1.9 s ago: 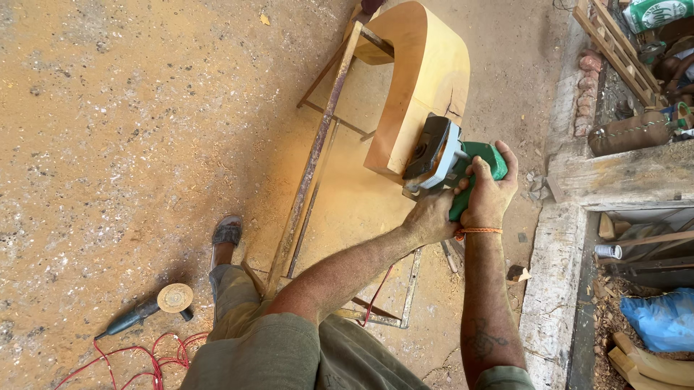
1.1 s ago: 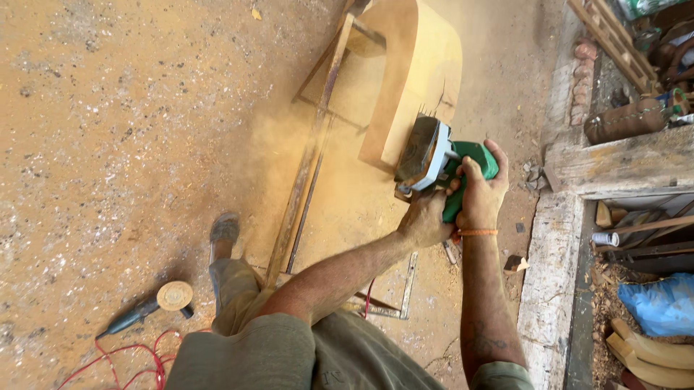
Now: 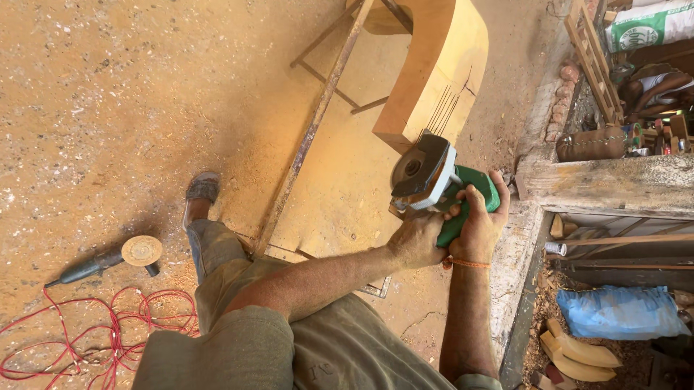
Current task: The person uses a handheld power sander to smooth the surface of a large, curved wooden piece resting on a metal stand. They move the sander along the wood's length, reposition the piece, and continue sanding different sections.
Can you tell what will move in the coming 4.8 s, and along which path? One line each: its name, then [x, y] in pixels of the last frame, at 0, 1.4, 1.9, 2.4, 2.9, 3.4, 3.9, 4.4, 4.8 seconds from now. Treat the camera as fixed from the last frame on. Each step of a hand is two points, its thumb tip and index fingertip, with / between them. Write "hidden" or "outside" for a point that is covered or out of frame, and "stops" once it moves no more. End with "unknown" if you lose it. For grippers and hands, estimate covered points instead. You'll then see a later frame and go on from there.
green handheld circular saw: [442, 182] [442, 171] [444, 163] [446, 158] [450, 154] [452, 145] [458, 136] [463, 127] [458, 138]
left hand: [451, 254]/[446, 220] [454, 240]/[447, 210] [456, 238]/[451, 204] [458, 233]/[454, 195] [461, 227]/[457, 190] [464, 220]/[460, 186] [470, 210]/[466, 177] [475, 202]/[469, 169] [469, 209]/[463, 181]
right hand: [470, 190]/[492, 174] [471, 178]/[496, 162] [474, 173]/[500, 156] [477, 167]/[502, 150] [480, 161]/[504, 145] [484, 153]/[508, 136] [489, 142]/[513, 125] [494, 132]/[516, 115] [487, 144]/[511, 126]

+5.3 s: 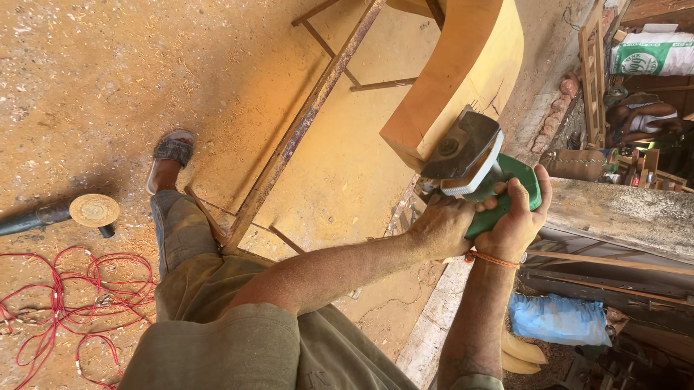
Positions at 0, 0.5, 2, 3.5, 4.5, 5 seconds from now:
green handheld circular saw: [478, 165] [478, 164] [484, 152] [496, 142] [447, 267] [417, 293]
left hand: [475, 246]/[473, 209] [474, 242]/[475, 210] [479, 234]/[479, 201] [491, 217]/[489, 188] [418, 323]/[425, 299] [402, 345]/[403, 326]
right hand: [516, 182]/[543, 166] [516, 182]/[544, 164] [522, 172]/[548, 154] [533, 155]/[560, 140] [474, 290]/[496, 276] [438, 315]/[449, 301]

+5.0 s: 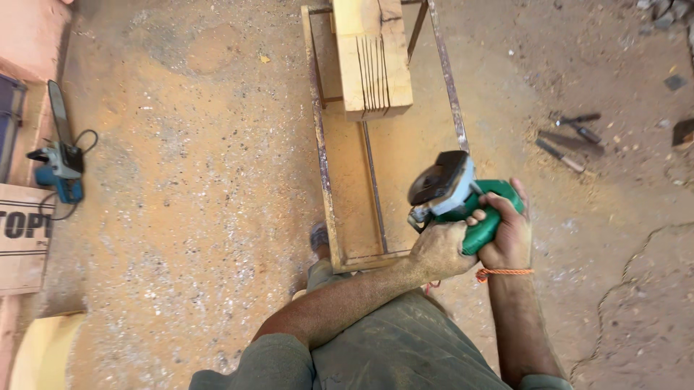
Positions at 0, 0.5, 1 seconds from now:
green handheld circular saw: [458, 199] [481, 318] outside
left hand: [478, 251]/[470, 235] [453, 363]/[458, 340] outside
right hand: [491, 201]/[514, 181] [496, 340]/[509, 338] outside

